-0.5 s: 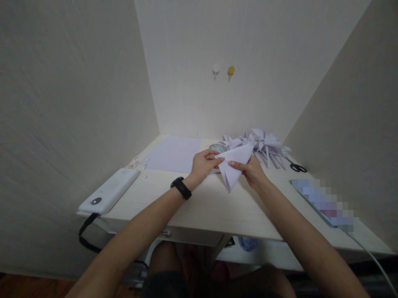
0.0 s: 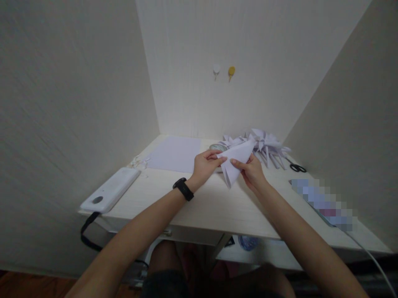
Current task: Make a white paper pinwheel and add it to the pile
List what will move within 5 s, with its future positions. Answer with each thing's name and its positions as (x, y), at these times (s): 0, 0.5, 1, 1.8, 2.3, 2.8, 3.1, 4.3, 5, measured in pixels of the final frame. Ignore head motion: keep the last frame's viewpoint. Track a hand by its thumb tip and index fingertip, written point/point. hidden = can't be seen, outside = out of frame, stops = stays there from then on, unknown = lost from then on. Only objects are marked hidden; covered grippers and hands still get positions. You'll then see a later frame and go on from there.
folded white paper: (235, 161) (233, 157) (234, 161) (235, 161) (235, 161) (235, 160) (235, 161) (229, 154) (224, 165)
left hand: (227, 158)/(223, 153) (224, 155)/(220, 150) (226, 156)/(223, 151) (226, 155)/(222, 152) (226, 155)/(223, 150) (226, 156)/(223, 151) (226, 155)/(223, 151) (218, 151)/(217, 151) (219, 154)/(220, 150)
right hand: (231, 160)/(237, 152) (232, 159)/(231, 155) (230, 161)/(231, 156) (232, 159)/(232, 155) (232, 158)/(232, 155) (232, 159)/(232, 156) (232, 159)/(232, 155) (232, 136)/(234, 138) (225, 145)/(229, 146)

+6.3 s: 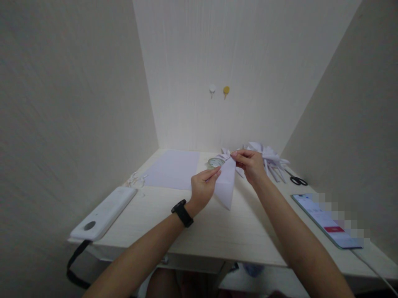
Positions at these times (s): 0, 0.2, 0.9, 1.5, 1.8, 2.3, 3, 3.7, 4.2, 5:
folded white paper: (226, 182) (226, 182) (227, 184) (225, 185) (227, 185) (228, 186) (222, 181) (223, 185) (224, 189) (217, 180)
left hand: (220, 173)/(222, 167) (220, 172)/(222, 167) (220, 173)/(222, 168) (218, 173)/(219, 169) (219, 174)/(220, 169) (221, 175)/(222, 171) (214, 171)/(214, 167) (217, 174)/(217, 170) (220, 177)/(221, 173) (211, 172)/(211, 168)
right hand: (231, 154)/(232, 155) (231, 154)/(233, 155) (230, 153)/(233, 158) (225, 156)/(229, 161) (225, 160)/(230, 163) (229, 160)/(231, 160) (220, 165)/(225, 169) (224, 161)/(225, 165) (229, 162)/(230, 163) (218, 169)/(224, 172)

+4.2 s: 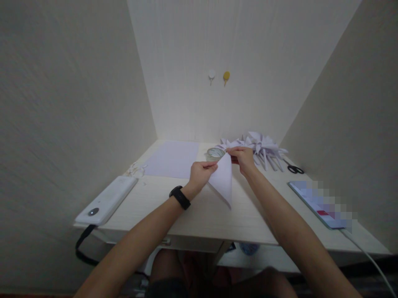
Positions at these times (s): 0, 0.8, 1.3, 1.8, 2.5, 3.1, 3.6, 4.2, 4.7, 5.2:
folded white paper: (222, 177) (215, 169) (213, 168) (213, 166) (210, 163) (206, 160) (205, 160) (207, 149) (204, 149) (201, 149)
left hand: (218, 166)/(219, 162) (209, 161)/(209, 158) (207, 160)/(207, 157) (206, 158)/(206, 155) (202, 155)/(201, 153) (198, 153)/(197, 150) (196, 152)/(195, 149) (206, 151)/(208, 152) (216, 156)/(216, 157) (212, 153)/(212, 154)
right hand: (227, 151)/(228, 152) (216, 158)/(222, 161) (214, 163)/(220, 165) (216, 166)/(220, 169) (215, 168)/(218, 171) (214, 169)/(218, 172) (212, 172)/(218, 176) (212, 165)/(216, 170) (207, 170)/(211, 173) (206, 172)/(209, 173)

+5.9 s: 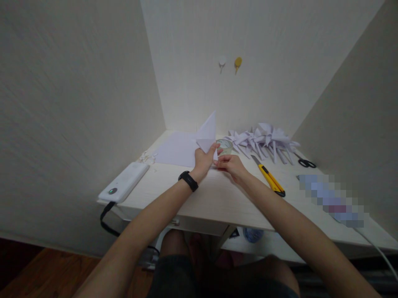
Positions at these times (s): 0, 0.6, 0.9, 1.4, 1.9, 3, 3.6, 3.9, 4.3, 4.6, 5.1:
folded white paper: (208, 137) (206, 137) (205, 137) (202, 136) (203, 136) (221, 169) (206, 151) (218, 151) (226, 167) (228, 169) (239, 162)
left hand: (217, 143)/(218, 144) (217, 143)/(219, 143) (215, 142)/(217, 143) (214, 139)/(214, 139) (214, 139)/(214, 140) (218, 150)/(212, 154) (196, 137)/(193, 139) (207, 138)/(206, 142) (225, 158)/(221, 162) (227, 162)/(220, 167) (227, 163)/(221, 165)
right hand: (212, 163)/(216, 163) (213, 163)/(218, 165) (213, 162)/(217, 166) (213, 160)/(219, 166) (212, 158)/(214, 166) (225, 164)/(225, 166) (237, 156)/(234, 156) (230, 146)/(229, 144) (229, 150)/(231, 151) (228, 154)/(229, 151) (240, 146)/(243, 144)

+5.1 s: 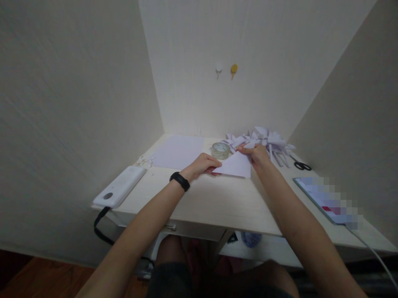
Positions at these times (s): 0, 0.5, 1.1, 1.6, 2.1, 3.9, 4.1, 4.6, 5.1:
folded white paper: (236, 166) (235, 162) (226, 172) (222, 157) (221, 152) (213, 152) (210, 148) (209, 148) (217, 145)
left hand: (224, 166)/(217, 169) (215, 151)/(214, 155) (223, 165)/(217, 169) (216, 152)/(214, 156) (223, 167)/(218, 145) (206, 151)/(206, 146) (202, 150)/(202, 145) (203, 148)/(203, 146) (213, 148)/(213, 149)
right hand: (236, 149)/(240, 147) (239, 148)/(243, 145) (238, 148)/(242, 145) (227, 153)/(231, 157) (222, 153)/(227, 159) (226, 156)/(228, 151) (223, 158)/(221, 148) (224, 155)/(225, 154) (225, 153)/(229, 145)

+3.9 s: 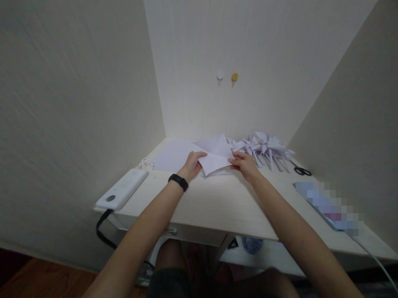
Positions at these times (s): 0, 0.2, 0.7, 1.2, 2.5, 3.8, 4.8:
folded white paper: (215, 156) (212, 152) (211, 152) (219, 150) (214, 149) (230, 147) (240, 165)
left hand: (208, 155)/(207, 150) (204, 154)/(204, 149) (205, 152)/(205, 150) (215, 152)/(215, 153) (214, 152)/(210, 153) (211, 150)/(211, 155) (219, 164)/(218, 169)
right hand: (227, 160)/(230, 155) (225, 163)/(223, 152) (226, 159)/(226, 158) (226, 157)/(231, 150) (223, 159)/(230, 152) (231, 155)/(235, 157) (255, 176)/(258, 172)

